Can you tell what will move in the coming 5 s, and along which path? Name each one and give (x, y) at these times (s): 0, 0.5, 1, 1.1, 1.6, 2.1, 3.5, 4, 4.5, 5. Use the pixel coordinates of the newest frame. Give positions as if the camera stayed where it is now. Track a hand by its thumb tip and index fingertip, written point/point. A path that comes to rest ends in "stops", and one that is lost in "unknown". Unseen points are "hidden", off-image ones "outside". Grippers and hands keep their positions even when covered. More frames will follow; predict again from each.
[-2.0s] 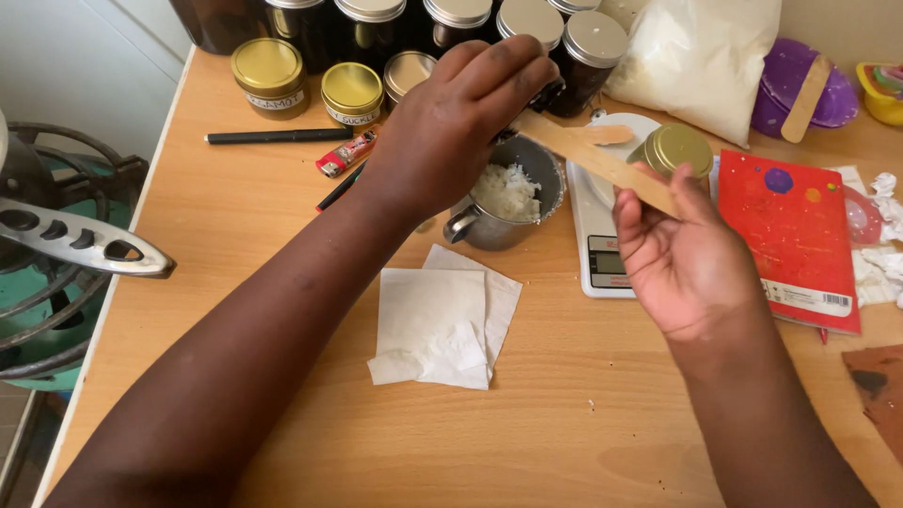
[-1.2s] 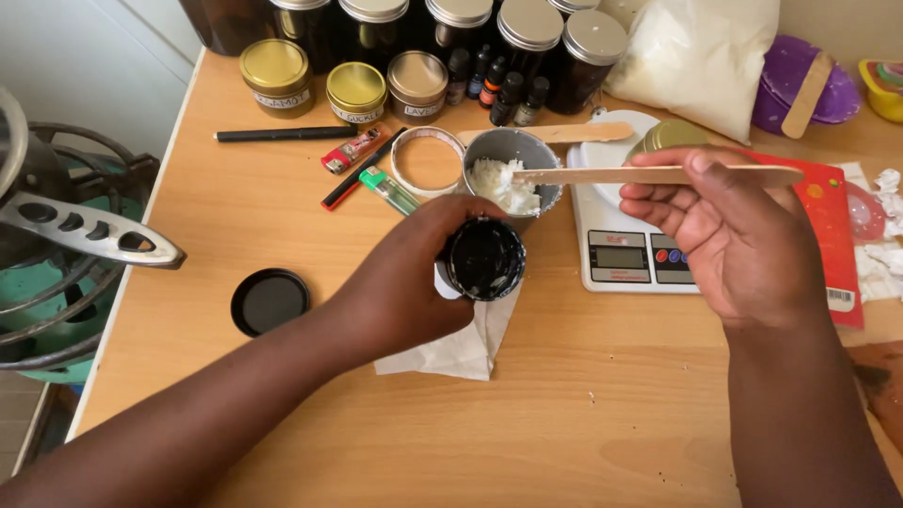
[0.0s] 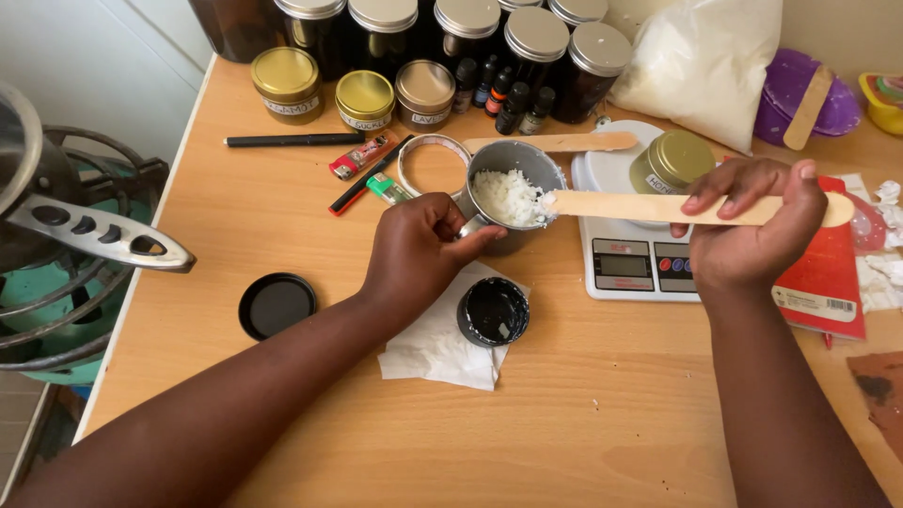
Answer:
wooden craft stick: (698, 207) (742, 202) (654, 173) (639, 187) (683, 179) (733, 147) (663, 236) (730, 197) (633, 177) (723, 165)
right hand: (805, 165)/(734, 218) (891, 164)/(800, 218) (719, 135)/(680, 156) (687, 152)/(659, 159) (727, 147)/(706, 157) (832, 127)/(776, 127) (706, 233)/(681, 254) (859, 192)/(775, 212) (712, 135)/(673, 171) (861, 124)/(784, 146)

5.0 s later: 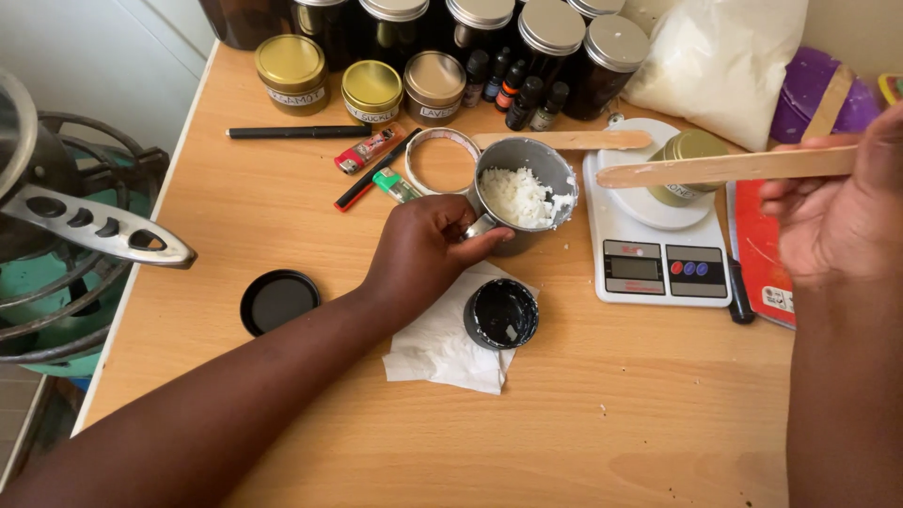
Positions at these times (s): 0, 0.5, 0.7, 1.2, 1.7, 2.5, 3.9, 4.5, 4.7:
wooden craft stick: (748, 167) (689, 145) (691, 153) (661, 200) (725, 234) (652, 165) (630, 175) (715, 210) (736, 203)
right hand: (902, 127)/(812, 148) (703, 116)/(673, 131) (705, 113)/(672, 141) (702, 193)/(662, 192) (788, 246)/(745, 240) (695, 162)/(658, 155) (677, 164)/(649, 172) (764, 202)/(738, 208) (809, 190)/(784, 202)

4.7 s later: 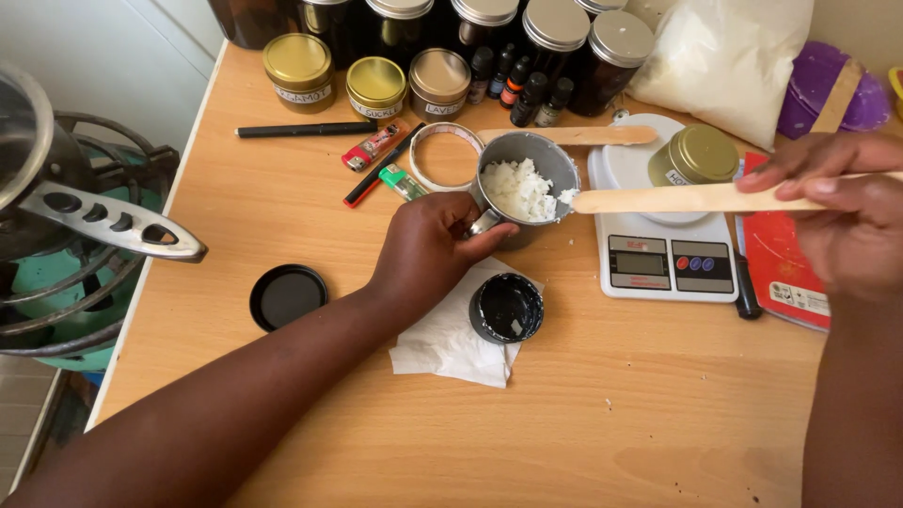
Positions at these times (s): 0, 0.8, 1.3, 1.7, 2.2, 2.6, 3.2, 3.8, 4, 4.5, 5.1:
wooden craft stick: (741, 198) (721, 129) (677, 148) (631, 174) (623, 174) (637, 173) (680, 162) (705, 153) (749, 156) (661, 264) (648, 308)
left hand: (513, 226)/(450, 239) (513, 228)/(453, 241) (514, 228)/(455, 242) (513, 229)/(455, 242) (513, 230)/(456, 242) (513, 232)/(459, 242) (509, 229)/(464, 235) (499, 212)/(447, 186) (538, 344)/(518, 272) (524, 347)/(509, 256) (519, 338)/(544, 268)
right hand: (814, 183)/(790, 196) (770, 69)/(710, 103) (761, 96)/(698, 128) (677, 183)/(661, 181) (691, 166)/(666, 174) (694, 165)/(671, 173) (779, 126)/(732, 153) (821, 119)/(769, 143) (893, 118)/(829, 100) (694, 242)/(677, 250) (661, 322)/(635, 325)

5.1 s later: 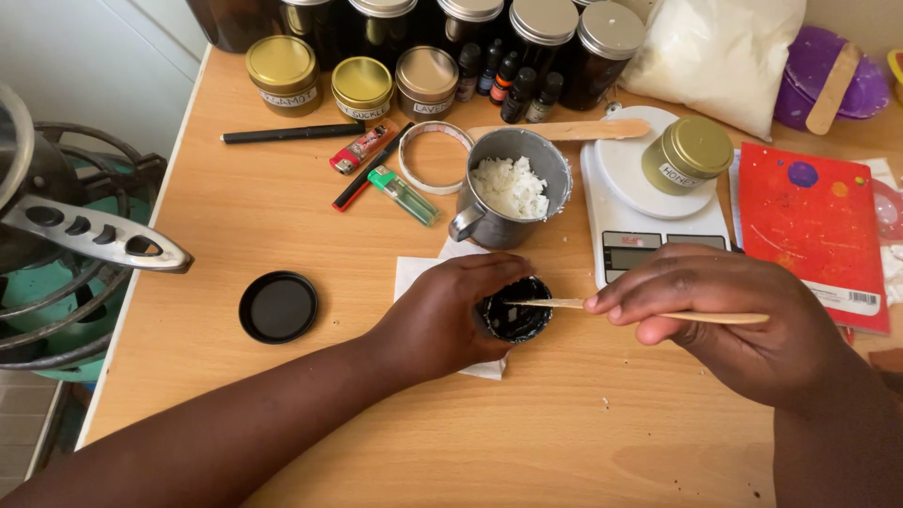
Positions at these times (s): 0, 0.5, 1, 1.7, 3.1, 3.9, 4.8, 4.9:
wooden craft stick: (635, 310) (619, 275) (623, 256) (724, 231) (655, 289) (662, 244) (630, 350) (640, 324)
small black tin: (514, 308) (514, 310) (515, 312) (517, 289) (511, 288) (511, 282) (492, 266) (490, 265)
left hand: (510, 340)/(533, 269) (503, 344)/(533, 269) (511, 349)/(531, 273) (539, 340)/(511, 246) (507, 322)/(520, 247) (520, 307)/(516, 239) (492, 275)/(491, 228) (490, 273)/(491, 227)
right hand: (647, 325)/(622, 327) (639, 242)/(595, 265) (671, 214)/(634, 229) (902, 189)/(821, 195) (668, 280)/(620, 280) (717, 218)/(668, 228) (648, 346)/(596, 329) (680, 326)/(630, 315)

